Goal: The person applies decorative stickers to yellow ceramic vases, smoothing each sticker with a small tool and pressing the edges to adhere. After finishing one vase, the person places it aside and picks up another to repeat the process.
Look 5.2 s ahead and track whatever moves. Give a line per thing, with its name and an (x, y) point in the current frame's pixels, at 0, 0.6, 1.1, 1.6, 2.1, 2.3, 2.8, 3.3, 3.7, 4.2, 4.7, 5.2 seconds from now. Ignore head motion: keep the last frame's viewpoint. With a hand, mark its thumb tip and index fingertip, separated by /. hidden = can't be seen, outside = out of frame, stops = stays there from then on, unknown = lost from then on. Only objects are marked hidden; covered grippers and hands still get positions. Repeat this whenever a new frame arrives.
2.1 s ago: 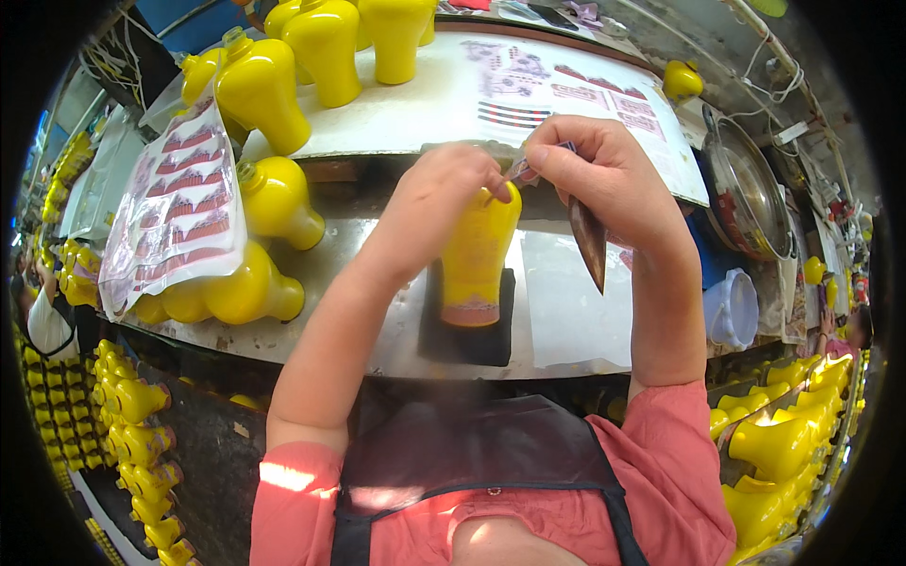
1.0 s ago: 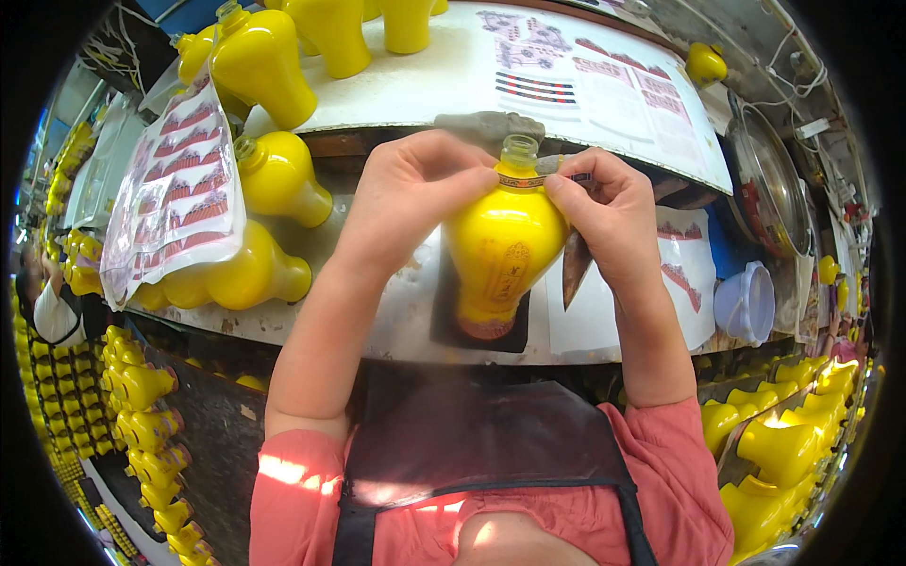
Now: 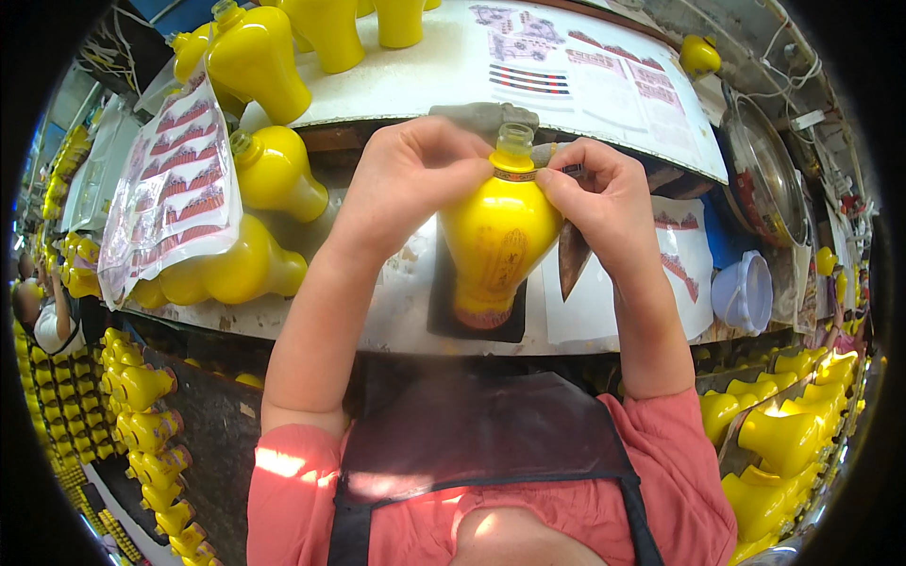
yellow ceramic vase with printed decoration: (500, 233) (500, 236) (500, 240) (501, 247) (503, 250) (506, 252) (508, 254) (514, 263) (508, 266) (500, 269) stops
thin dark decorative sticker strip: (514, 175) (515, 181) (511, 190) (509, 200) (505, 207) (513, 216) (519, 220) (517, 225) (515, 230) (548, 223) (520, 238) (509, 243)
brown pointed scraper tool: (572, 258) (584, 249) (583, 267) (584, 276) (587, 286) (588, 292) (587, 299) (588, 302) (585, 305) (570, 320) (569, 338) (569, 310)
left hand: (484, 170)/(476, 168) (483, 176)/(474, 174) (485, 183)/(480, 183) (484, 196)/(475, 186) (469, 190)/(469, 181) (481, 189)/(479, 184) (491, 187)/(495, 174) (478, 228)/(480, 201) (480, 231)/(493, 197) (529, 203)/(518, 169) (490, 235)/(495, 177) (507, 227)/(496, 189)
right hand: (542, 178)/(544, 178) (555, 165)/(535, 136) (526, 189)/(521, 168) (526, 204)/(522, 176) (532, 221)/(526, 184) (533, 225)/(526, 184) (539, 234)/(528, 190) (540, 233)/(528, 190) (536, 238)/(527, 196) (531, 231)/(544, 213) (548, 248)/(553, 247) (543, 225)/(546, 211)

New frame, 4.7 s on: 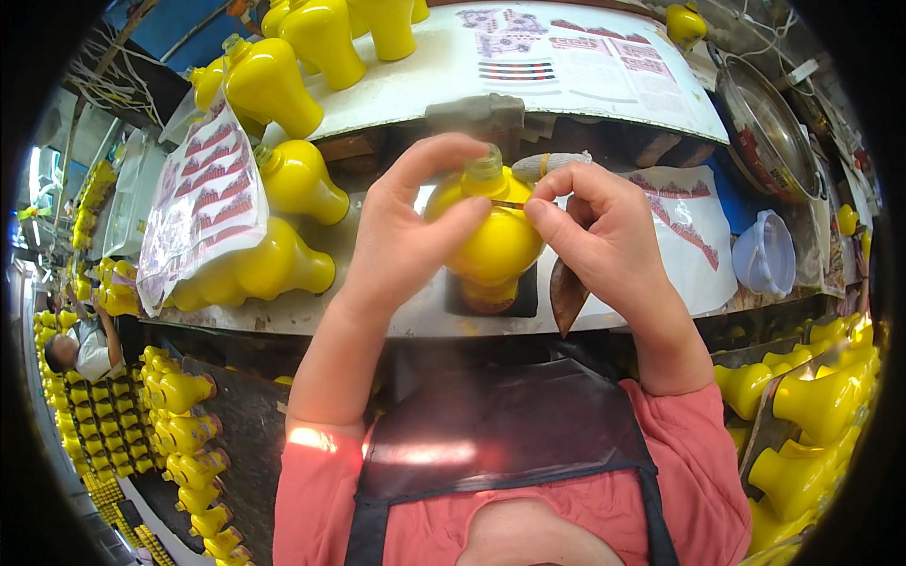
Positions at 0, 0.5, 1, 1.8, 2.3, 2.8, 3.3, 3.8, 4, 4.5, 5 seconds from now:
yellow ceramic vase with printed decoration: (491, 241) (495, 239) (488, 223) (458, 216) (460, 213) (449, 208) (452, 204) (450, 204) (456, 200) (469, 213) (470, 212)
thin dark decorative sticker strip: (507, 204) (498, 210) (490, 216) (462, 180) (461, 178) (439, 169) (442, 167) (448, 170) (452, 159) (466, 176) (473, 175)
brown pointed scraper tool: (566, 294) (566, 269) (575, 274) (545, 223) (554, 214) (542, 223) (533, 260) (541, 271) (540, 258) (523, 260) (523, 254)
left hand: (479, 203)/(477, 153) (494, 195)/(480, 163) (479, 189)/(472, 170) (429, 156)/(425, 145) (434, 158)/(430, 145) (405, 158)/(403, 142) (408, 155)/(405, 141) (415, 159)/(411, 144) (422, 146)/(419, 133) (457, 145)/(460, 126) (453, 183)/(457, 127)
right hand: (534, 210)/(540, 209) (528, 190)/(532, 180) (545, 190)/(531, 174) (464, 168)/(469, 157) (465, 167)/(480, 158) (465, 145)/(457, 145) (477, 191)/(465, 147) (476, 200)/(467, 152) (476, 202)/(479, 147) (493, 176)/(497, 170) (497, 171)/(503, 166)

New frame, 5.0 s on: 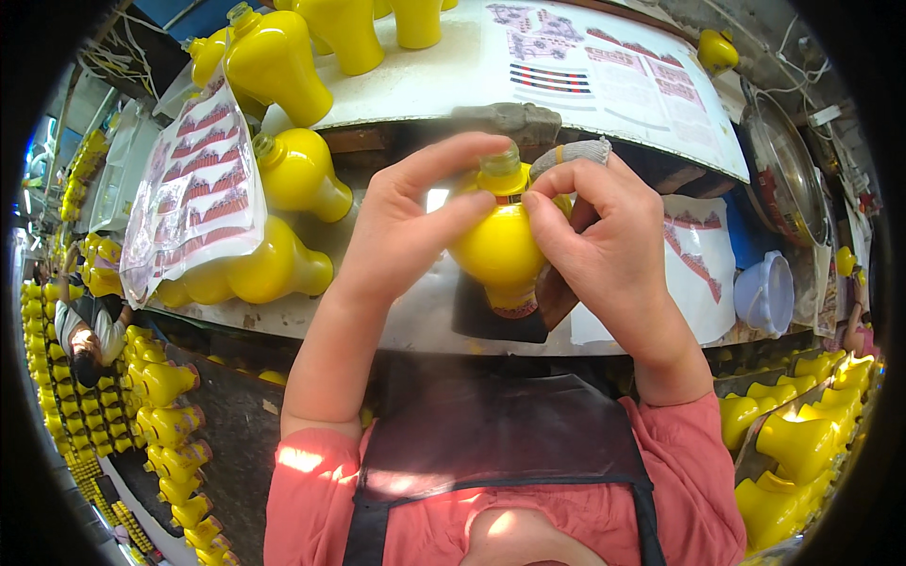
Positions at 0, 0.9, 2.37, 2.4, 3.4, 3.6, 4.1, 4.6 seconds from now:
yellow ceramic vase with printed decoration: (501, 241) (511, 229) stops
thin dark decorative sticker strip: (508, 200) (510, 189) (509, 166) stops
brown pointed scraper tool: (555, 296) (576, 319) (577, 259) (576, 256) (570, 251) (570, 250) (588, 261) (575, 250)
left hand: (484, 205)/(494, 141) (504, 161)/(510, 142) (487, 175)/(496, 124) (486, 174)/(496, 124) (502, 174)/(506, 121) stops
right hand: (537, 200)/(543, 195) (533, 247)/(546, 172) (545, 158)/(533, 155) (546, 157)/(535, 155) (535, 154)/(537, 154) (534, 154)/(537, 154) (543, 165)/(535, 153) (535, 160)/(539, 156)

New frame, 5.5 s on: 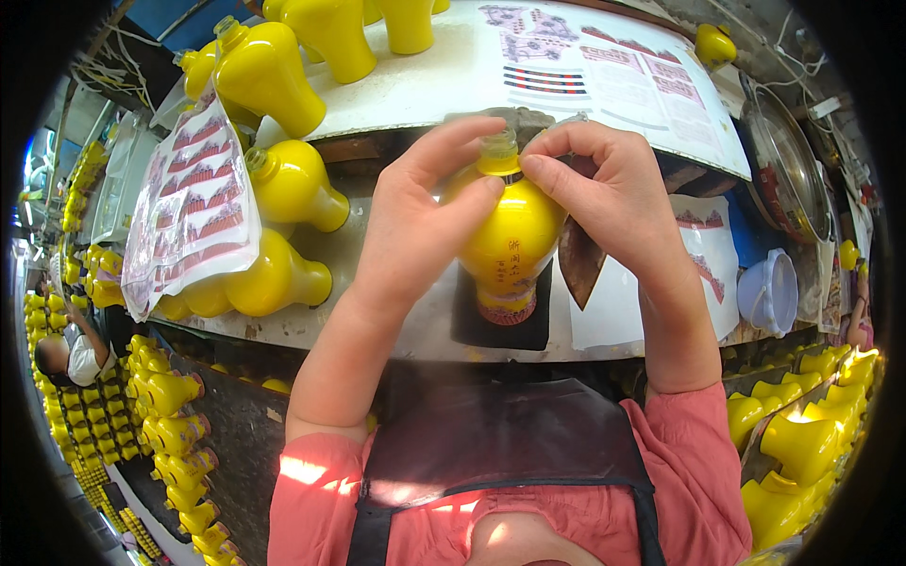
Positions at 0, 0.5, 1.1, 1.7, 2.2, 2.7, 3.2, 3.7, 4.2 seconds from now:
thin dark decorative sticker strip: (512, 178) (513, 176) (506, 180) (500, 184) (510, 188) (509, 189) (514, 195) (505, 203) (513, 198)
brown pointed scraper tool: (580, 263) (579, 272) (572, 277) (580, 262) (590, 261) (599, 257) (600, 270) (586, 273) (593, 264)
left hand: (493, 188)/(496, 133) (497, 180)/(497, 128) (500, 174)/(482, 124) (478, 176)/(483, 127) (487, 180)/(486, 129) (485, 181)/(487, 131) (502, 172)/(505, 136) (490, 204)/(502, 141) (498, 201)/(513, 145)
right hand: (532, 163)/(530, 163) (539, 174)/(528, 169) (528, 174)/(515, 167) (521, 170)/(521, 168) (514, 166)/(518, 157) (528, 167)/(519, 164) (536, 187)/(524, 165) stops

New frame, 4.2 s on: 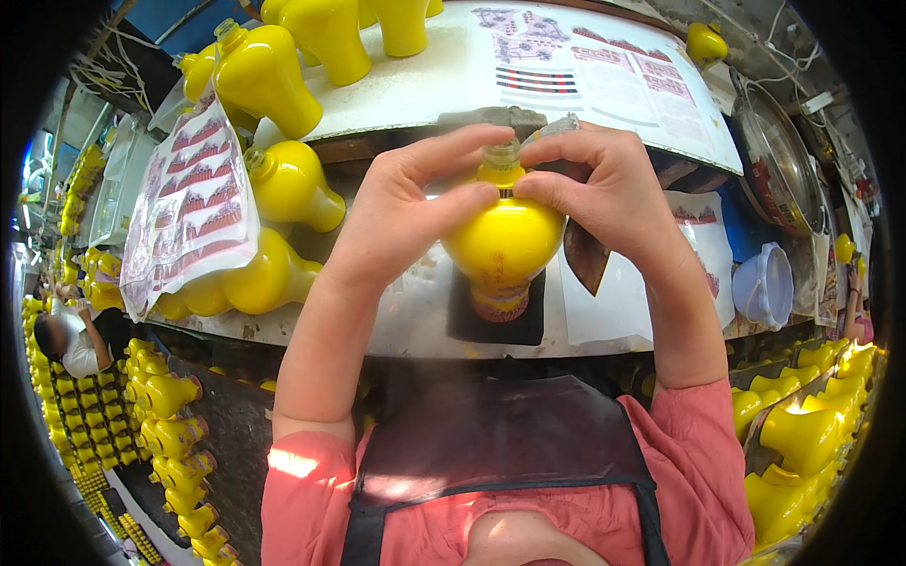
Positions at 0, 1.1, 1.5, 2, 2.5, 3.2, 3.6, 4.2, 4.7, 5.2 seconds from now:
thin dark decorative sticker strip: (505, 192) (505, 185) (506, 182) (504, 183) (508, 183) (512, 178) (512, 177) (512, 175) (495, 180) (501, 188)
left hand: (490, 196)/(504, 141) (493, 187)/(491, 121) (481, 178)/(487, 121) (488, 184)/(501, 129) (495, 189)/(500, 130) (494, 183)/(494, 136) (502, 176)/(499, 131) (491, 178)/(493, 133) (483, 169)/(495, 122) (475, 184)/(487, 153)

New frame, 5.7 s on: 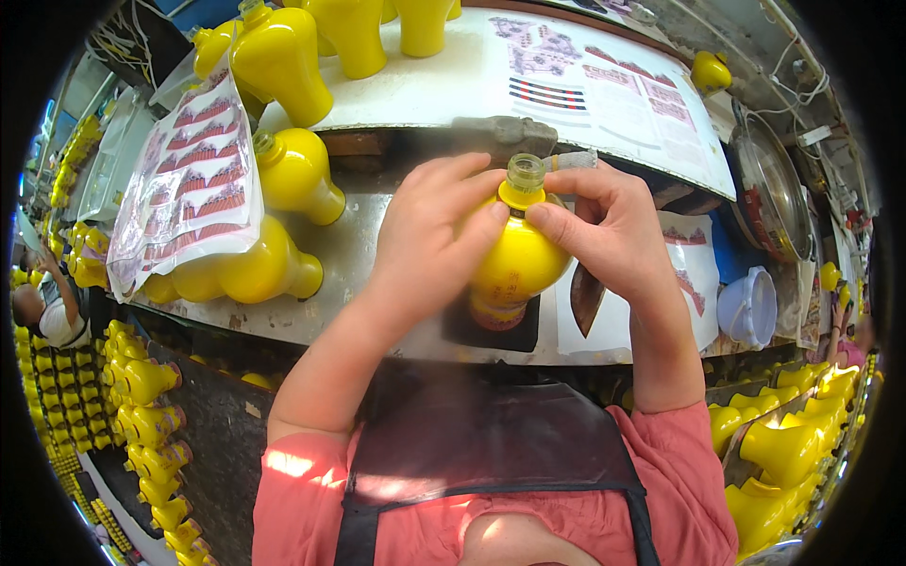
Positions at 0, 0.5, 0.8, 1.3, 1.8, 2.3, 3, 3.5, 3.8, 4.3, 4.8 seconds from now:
yellow ceramic vase with printed decoration: (517, 252) (518, 263) (510, 271) (519, 269) (523, 269) (504, 253) stops
thin dark decorative sticker strip: (517, 212) (514, 226) (519, 229) (529, 235) (514, 223) (498, 209) (504, 190) (506, 195) stops
brown pointed scraper tool: (586, 296) (586, 310) (578, 325) (594, 318) (591, 311) (570, 343) (564, 326) hidden hidden hidden hidden
left hand: (495, 211)/(499, 175) (488, 211)/(503, 183) (521, 212)/(518, 167) (522, 222)/(532, 178) (527, 223)/(534, 190) (482, 182)/(491, 158) (490, 193)/(481, 141) (495, 197)/(484, 147) (498, 206)/(486, 149) (497, 207)/(487, 151) (502, 214)/(491, 155)
right hand: (530, 214)/(540, 186) (535, 227)/(540, 196) (537, 231)/(532, 204) (562, 228)/(545, 204) (554, 225)/(537, 202) (544, 262)/(544, 207) (509, 253)/(518, 182) (511, 257)/(517, 193) (516, 264)/(520, 204) (525, 265)/(518, 208) (525, 269)/(520, 208)

